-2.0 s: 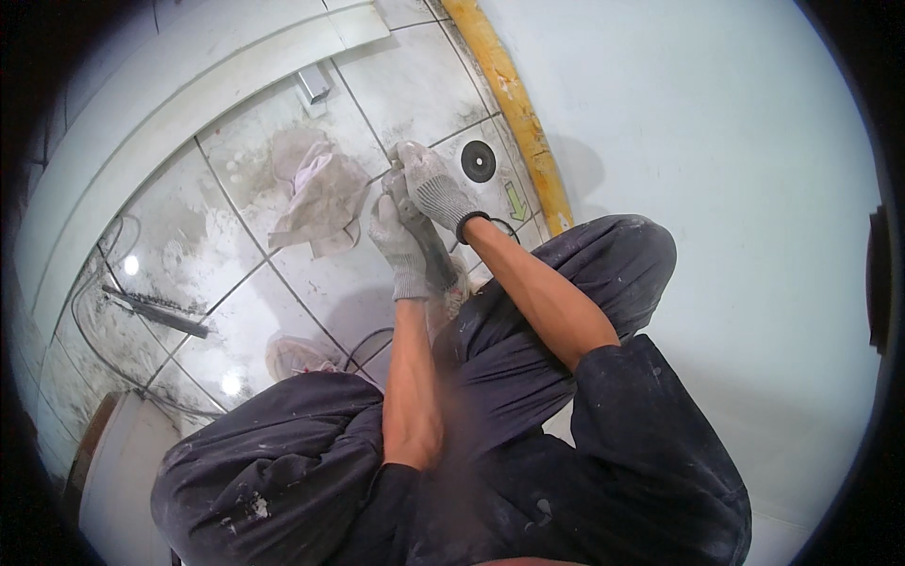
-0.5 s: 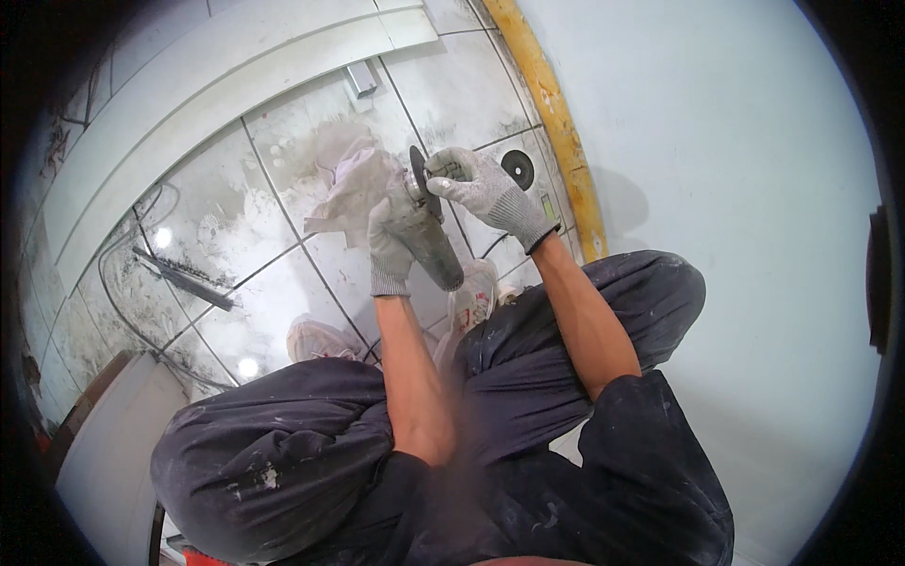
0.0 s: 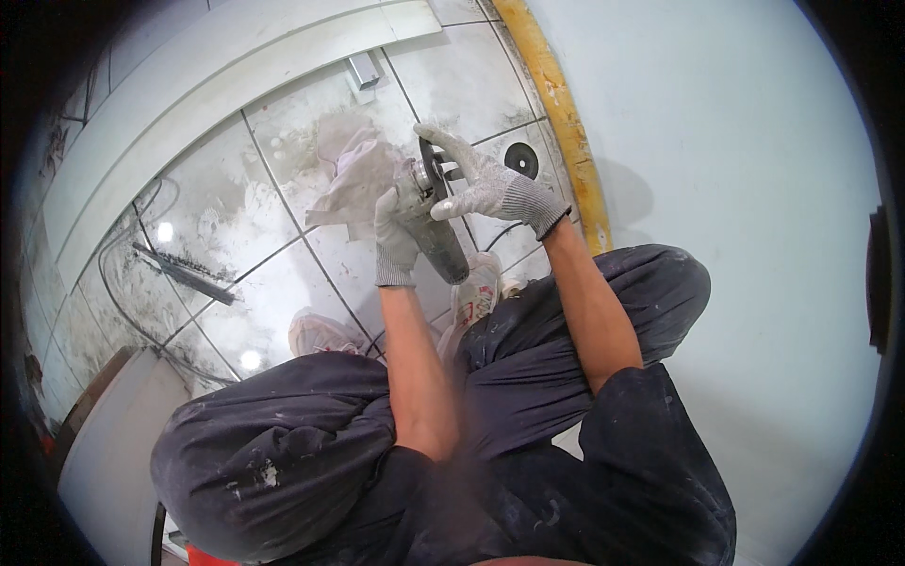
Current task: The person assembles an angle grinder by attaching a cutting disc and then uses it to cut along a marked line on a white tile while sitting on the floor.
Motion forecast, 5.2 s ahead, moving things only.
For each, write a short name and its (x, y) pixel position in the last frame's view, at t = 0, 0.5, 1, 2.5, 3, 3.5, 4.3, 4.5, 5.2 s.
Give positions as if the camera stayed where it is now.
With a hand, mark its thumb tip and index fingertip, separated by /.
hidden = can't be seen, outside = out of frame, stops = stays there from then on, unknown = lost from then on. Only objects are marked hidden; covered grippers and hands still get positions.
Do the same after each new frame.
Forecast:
angle grinder: (430, 218) (434, 220) (447, 219) (425, 200) outside hidden hidden outside outside
black power plug with cord: hidden hidden hidden hidden (515, 284) (499, 265) (501, 305) (515, 283) (516, 284)
left hand: (386, 191)/(415, 170) (392, 190)/(427, 172) (416, 185)/(437, 171) (427, 167)/(413, 157) outside unknown
right hand: (431, 216)/(426, 132) (428, 190)/(431, 135) (452, 144)/(440, 129) (732, 222)/(724, 176) (547, 315)/(545, 309) (502, 275)/(503, 260) (499, 309)/(497, 304) (517, 289)/(519, 288) (505, 272)/(510, 280)

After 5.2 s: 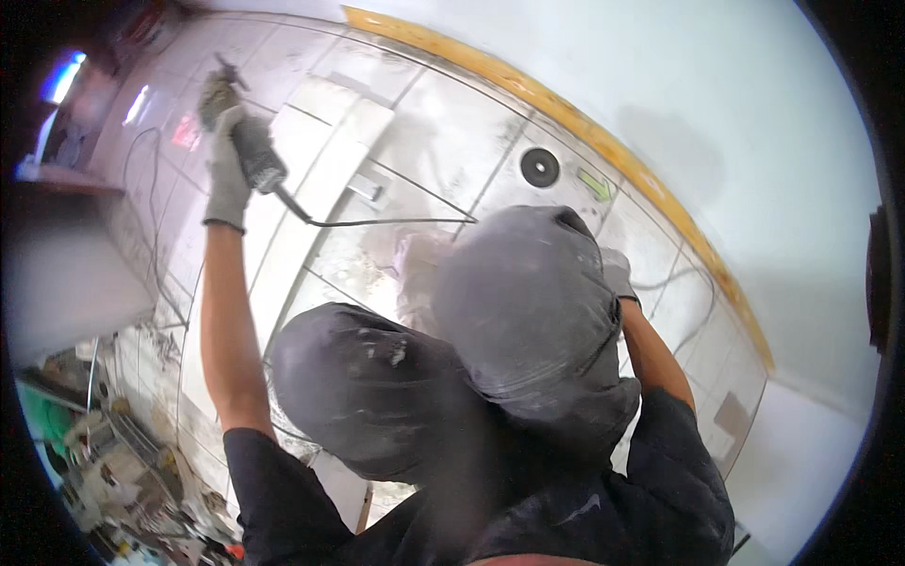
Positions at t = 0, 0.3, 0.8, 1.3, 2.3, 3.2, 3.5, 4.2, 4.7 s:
angle grinder: (243, 136) (257, 145) (247, 161) (260, 170) (318, 96) (401, 79) (393, 97) (328, 125) (318, 138)
left hand: (238, 110)/(245, 118) (251, 121)/(260, 130) (244, 142)/(257, 147) (251, 146)/(274, 147) (330, 89)/(326, 90) (378, 84)/(409, 81) (368, 98)/(399, 96) (343, 121)/(346, 134) (332, 137)/(338, 149)
right hand: (586, 263)/(594, 267) (590, 272)/(599, 274) (607, 274)/(611, 272) (596, 269)/(602, 273) (375, 176)/(380, 142) (399, 113)/(397, 106) (396, 131)/(396, 128) (344, 157)/(354, 143) (332, 167)/(344, 154)

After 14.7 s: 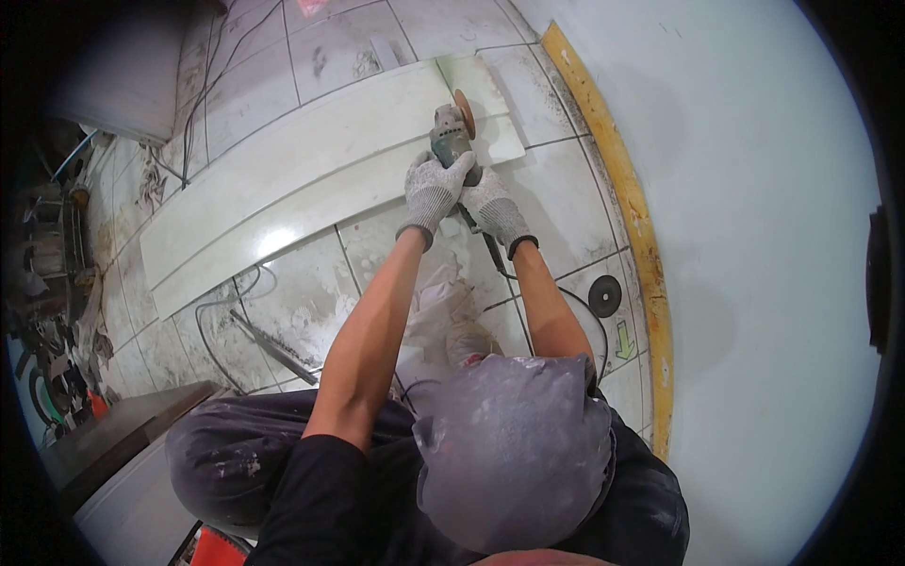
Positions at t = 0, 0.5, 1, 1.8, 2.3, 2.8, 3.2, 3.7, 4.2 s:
angle grinder: (452, 149) (455, 151) (454, 153) (456, 156) (458, 158) (459, 160) stops
left hand: (471, 156)/(446, 165) (474, 159)/(448, 165) (474, 160)/(448, 169) (476, 164)/(443, 167) (478, 168)/(451, 167) (477, 169)/(450, 171) (479, 173)/(453, 172) stops
right hand: (453, 183)/(467, 182) (453, 188)/(472, 183) (454, 191)/(474, 187) (455, 195)/(474, 187) (454, 198)/(474, 192) (456, 199)/(476, 194) (459, 201)/(477, 196) stops

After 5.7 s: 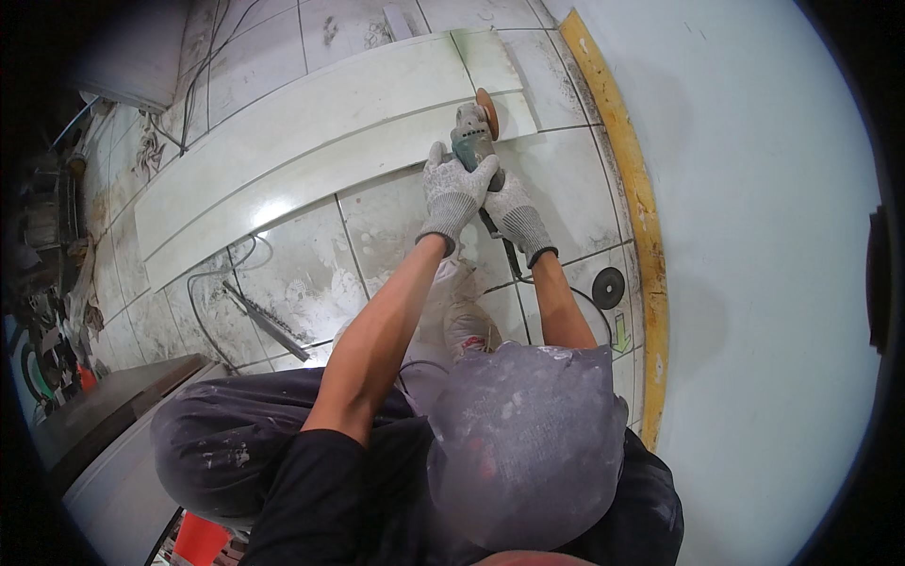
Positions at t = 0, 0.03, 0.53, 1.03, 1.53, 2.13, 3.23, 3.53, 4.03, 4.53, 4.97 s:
angle grinder: (475, 149) (475, 149) (475, 151) (476, 153) (477, 156) (476, 152) (477, 155) (478, 154) (478, 151) (541, 135) (542, 121)
left hand: (495, 162)/(471, 154) (496, 162)/(471, 154) (496, 164)/(472, 163) (496, 166)/(468, 163) (497, 168)/(474, 165) (495, 163)/(468, 167) (498, 167)/(471, 171) (498, 163)/(473, 173) (501, 160)/(477, 175) (516, 159)/(500, 175) (428, 141)/(418, 142)
right hand: (476, 187)/(489, 184) (474, 188)/(489, 184) (478, 190)/(488, 190) (482, 190)/(491, 189) (476, 197)/(488, 193) (477, 192)/(492, 190) (482, 193)/(494, 191) (480, 191)/(488, 193) (478, 192)/(489, 189) (528, 175)/(536, 168) (529, 161)/(534, 147)

